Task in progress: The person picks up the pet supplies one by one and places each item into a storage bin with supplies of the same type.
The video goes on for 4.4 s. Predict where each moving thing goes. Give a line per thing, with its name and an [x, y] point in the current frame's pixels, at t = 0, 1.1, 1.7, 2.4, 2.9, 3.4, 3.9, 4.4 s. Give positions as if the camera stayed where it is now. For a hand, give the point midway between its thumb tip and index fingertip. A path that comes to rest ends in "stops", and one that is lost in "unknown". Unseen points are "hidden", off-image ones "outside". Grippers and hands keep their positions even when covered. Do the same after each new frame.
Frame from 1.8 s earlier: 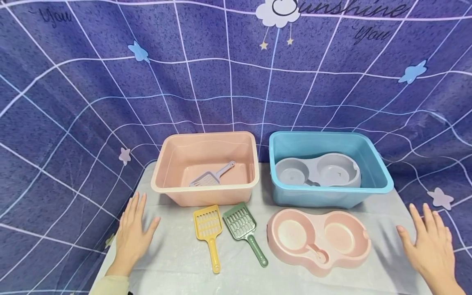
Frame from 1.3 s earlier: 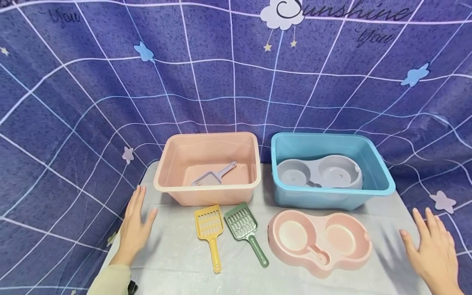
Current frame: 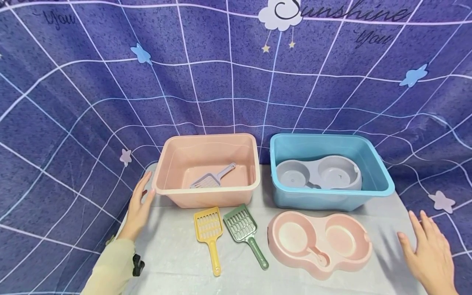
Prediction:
left hand: [148, 181] [154, 173] stops
right hand: [401, 221] [395, 221] [391, 224] [375, 227] [359, 227] [337, 226] [313, 228] [298, 229]

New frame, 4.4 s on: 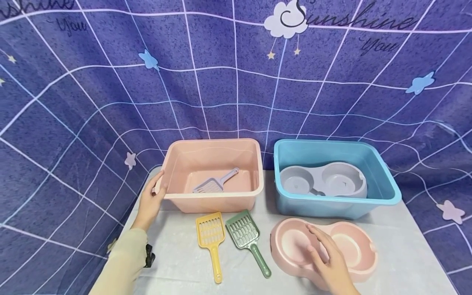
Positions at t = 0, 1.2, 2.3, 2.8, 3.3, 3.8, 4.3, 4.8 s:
right hand: [302, 236] [279, 239] [261, 251] [253, 256] [251, 253] stops

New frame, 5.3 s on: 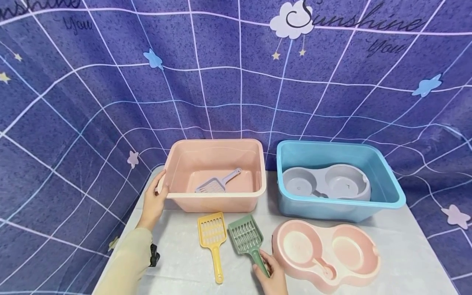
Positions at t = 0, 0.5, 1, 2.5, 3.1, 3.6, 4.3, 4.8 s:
green litter scoop: [248, 241] [246, 241] [245, 242] [243, 232] [236, 225] [235, 215] [232, 202] [231, 196]
right hand: [251, 259] [251, 258] [251, 260] [253, 254] [246, 248] [244, 236] [241, 223] [240, 216]

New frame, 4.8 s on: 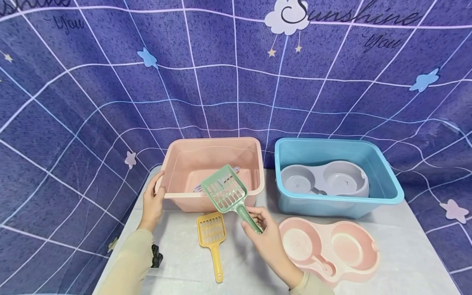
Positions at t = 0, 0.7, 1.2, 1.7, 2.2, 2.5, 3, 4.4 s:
green litter scoop: [229, 195] [228, 183] [226, 176] [223, 169] [221, 164] [221, 160] stops
right hand: [238, 216] [237, 203] [236, 196] [233, 188] [231, 182] [231, 177] [231, 170] [231, 165]

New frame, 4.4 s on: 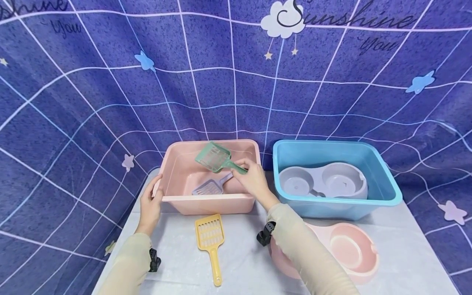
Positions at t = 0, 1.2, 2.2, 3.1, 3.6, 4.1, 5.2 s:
green litter scoop: [218, 159] [227, 181] stops
right hand: [229, 167] [232, 159] [236, 170] [241, 190] [242, 201] [234, 214] [229, 229]

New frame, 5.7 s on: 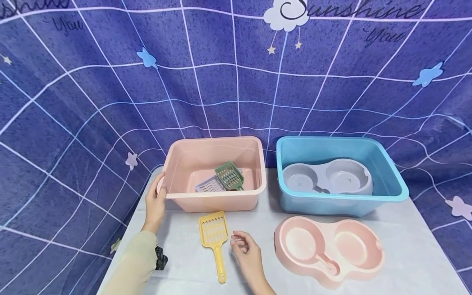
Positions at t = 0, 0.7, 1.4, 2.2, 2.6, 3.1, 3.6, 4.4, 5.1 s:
right hand: [227, 237] [217, 251] stops

